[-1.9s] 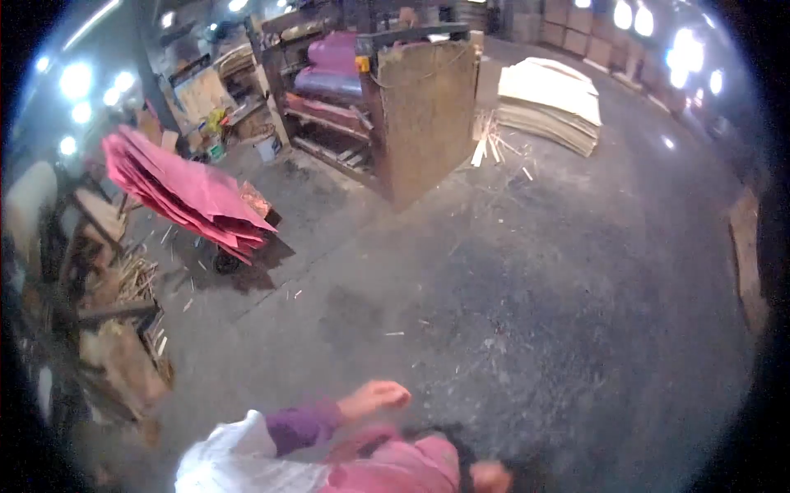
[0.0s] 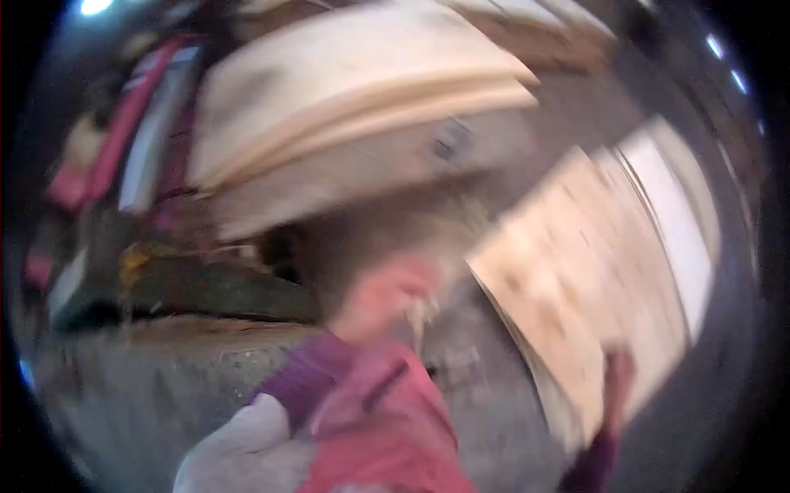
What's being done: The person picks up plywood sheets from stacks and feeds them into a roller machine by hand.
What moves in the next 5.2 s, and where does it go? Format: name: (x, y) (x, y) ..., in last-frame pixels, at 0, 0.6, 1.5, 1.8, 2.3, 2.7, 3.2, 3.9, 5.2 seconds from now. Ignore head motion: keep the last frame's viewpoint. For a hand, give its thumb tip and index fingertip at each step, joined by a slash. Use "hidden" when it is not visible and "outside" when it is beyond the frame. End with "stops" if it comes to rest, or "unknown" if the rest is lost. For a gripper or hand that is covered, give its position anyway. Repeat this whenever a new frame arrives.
pale veneer sheet with dark smudges: (339, 76) (339, 76) (339, 76) (339, 76) (339, 76) (382, 86) (415, 31) (415, 31) (370, 39)
left hand: (411, 291)/(425, 294) (400, 65)/(398, 58) (400, 84)/(398, 68) (403, 83)/(399, 67) (405, 77)/(391, 71) (403, 80)/(389, 75) (410, 75)/(400, 77) (452, 50)/(443, 47) (491, 62)/(479, 71)
right hand: (609, 358)/(600, 357) (511, 296)/(497, 300) (520, 231)/(515, 234) (543, 122)/(540, 127) (497, 65)/(491, 73) (494, 72)/(489, 79) (532, 70)/(532, 74) (490, 23)/(486, 24) (410, 16)/(399, 12)

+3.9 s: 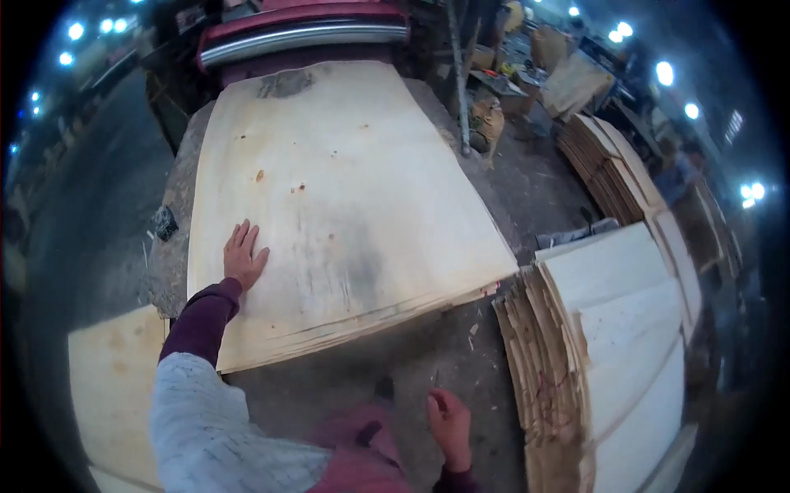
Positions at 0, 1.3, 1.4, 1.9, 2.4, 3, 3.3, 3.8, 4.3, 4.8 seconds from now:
pale veneer sheet with dark smudges: (333, 191) (346, 154) (345, 153) (320, 158) (313, 203) (309, 204) (309, 208) (301, 194) (306, 186) (317, 159)
left hand: (265, 251)/(255, 227) (262, 338)/(274, 324) (260, 341)/(272, 328) (259, 340)/(275, 326) (269, 342)/(282, 338) (281, 340)/(296, 316) (291, 348)/(301, 320) (307, 332)/(317, 307) (305, 307)/(316, 287) (290, 339)/(302, 310)
right hand: (431, 401)/(434, 392) (465, 229)/(477, 210) (465, 229)/(477, 210) (466, 228)/(475, 211) (471, 220)/(479, 210) (469, 219)/(478, 211) (470, 218)/(478, 210) (473, 222)/(477, 219) (468, 227)/(474, 218) (474, 220)/(483, 214)

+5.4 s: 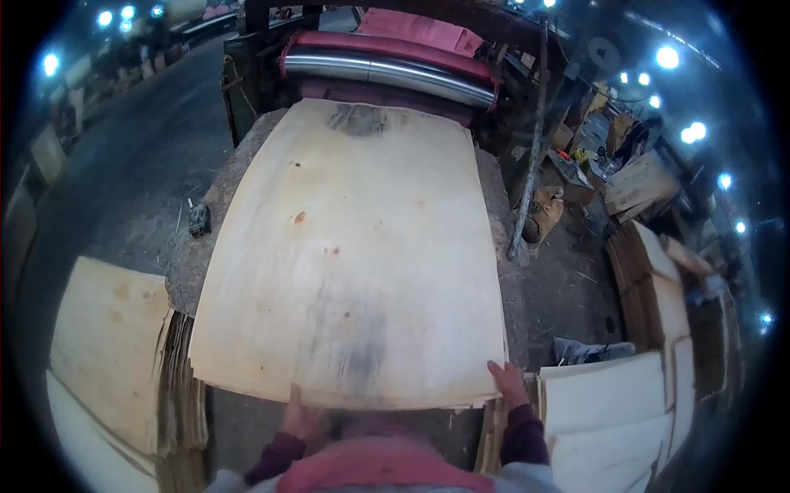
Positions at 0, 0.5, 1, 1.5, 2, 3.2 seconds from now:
left hand: (292, 385)/(310, 384) (307, 399)/(329, 404) (295, 350)/(312, 342) stops
right hand: (490, 363)/(491, 366) (529, 343)/(518, 337) (489, 360)/(480, 352) (485, 354)/(480, 354) (489, 353)/(482, 352) (479, 350)/(494, 337)

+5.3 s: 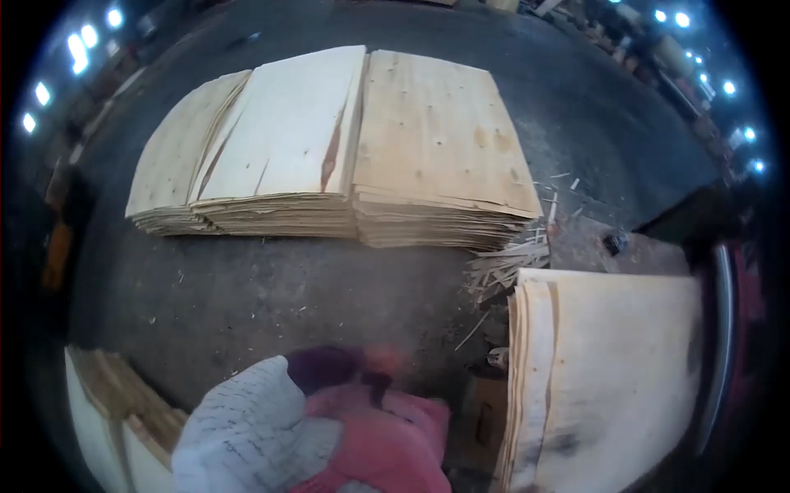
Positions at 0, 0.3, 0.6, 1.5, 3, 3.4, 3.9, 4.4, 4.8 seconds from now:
tan knotty veneer sheet with brown stains: (438, 129) (438, 129) (438, 129) (427, 116) (371, 163) (361, 217) (360, 233) (333, 224) (340, 236)
left hand: (399, 364)/(401, 362) (357, 316)/(356, 317) (341, 283)/(341, 289) (349, 163)/(350, 171) (253, 202)/(257, 201) (248, 205)/(253, 215) (263, 209)/(266, 218) (213, 209)/(217, 208) (199, 247)/(204, 233)
right hand: (535, 492)/outside (575, 354)/(596, 348) (462, 209)/(473, 193) (419, 194)/(414, 202) (337, 240)/(337, 243) (435, 252)/(442, 260) (429, 262)/(429, 271) (380, 297)/(385, 305) (366, 359)/(380, 349)

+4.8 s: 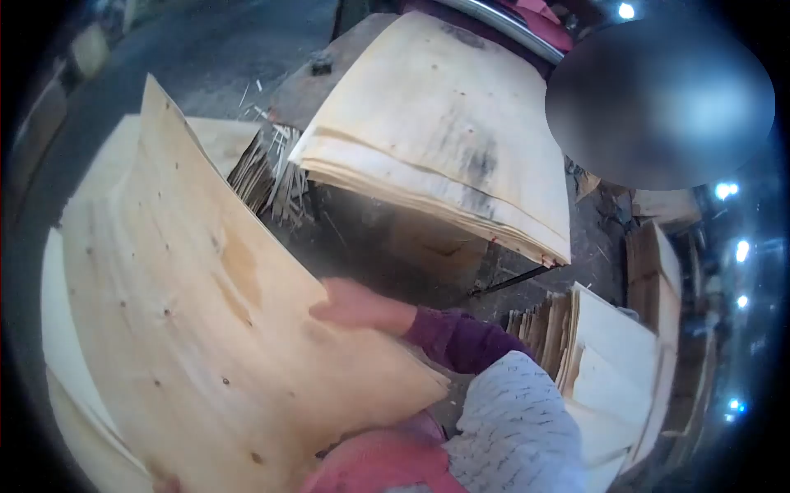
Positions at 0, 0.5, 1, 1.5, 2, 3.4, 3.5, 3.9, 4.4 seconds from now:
tan knotty veneer sheet with brown stains: (185, 308) (644, 203) (581, 86) (513, 82) (544, 90) (581, 117) (584, 118) (567, 108) (555, 101)
light tan veneer sheet with small knots: hidden hidden (491, 268) hidden hidden (474, 244) stops
left hand: (175, 475)/(162, 465) (239, 464)/(234, 463) (327, 89)/(313, 98) (341, 101)/(332, 114) (349, 98)/(338, 102) (450, 158)/(454, 158) (449, 158)/(453, 158) (448, 162)/(447, 164) (449, 166)/(445, 165)
right hand: (316, 311)/(310, 295) (581, 273)/(568, 256) (620, 187)/(613, 181) (571, 195)/(569, 203) (578, 201)/(584, 200) (577, 226)/(571, 220) stops

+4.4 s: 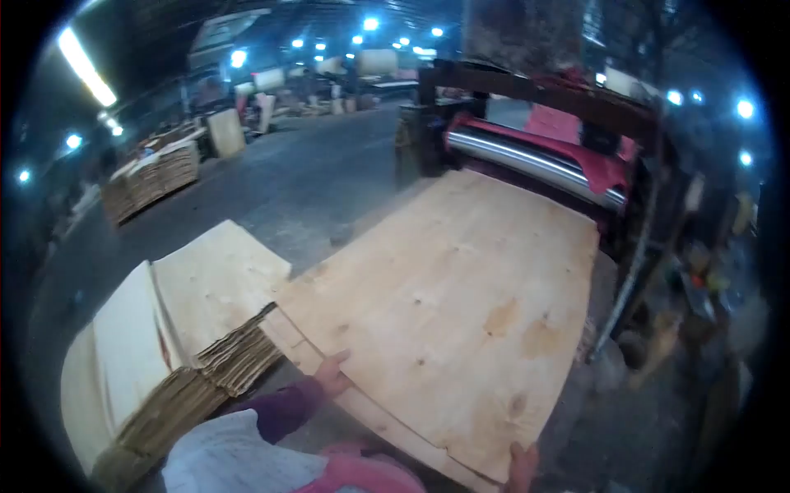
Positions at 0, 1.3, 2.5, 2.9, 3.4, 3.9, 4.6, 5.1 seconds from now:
tan knotty veneer sheet with brown stains: (459, 293) (516, 306) (479, 261) (495, 191) (547, 187) (547, 187) (547, 187) hidden
light tan veneer sheet with small knots: (383, 425) (383, 425) (383, 425) (383, 425) (383, 425) (485, 298) (485, 301) (500, 253)
left hand: (347, 354)/(360, 352) (352, 350)/(365, 350) (354, 355)/(365, 354) (418, 289)/(424, 291) (462, 282)/(462, 285) (342, 403)/(363, 423) (334, 367)/(345, 358) (418, 289)/(426, 290)
right hand: (513, 447)/(520, 431) (506, 455)/(511, 444) (545, 447)/(548, 432) (498, 436)/(523, 427) (499, 454)/(522, 456) (565, 406)/(558, 397) (562, 448)/(560, 433) (518, 438)/(528, 434)

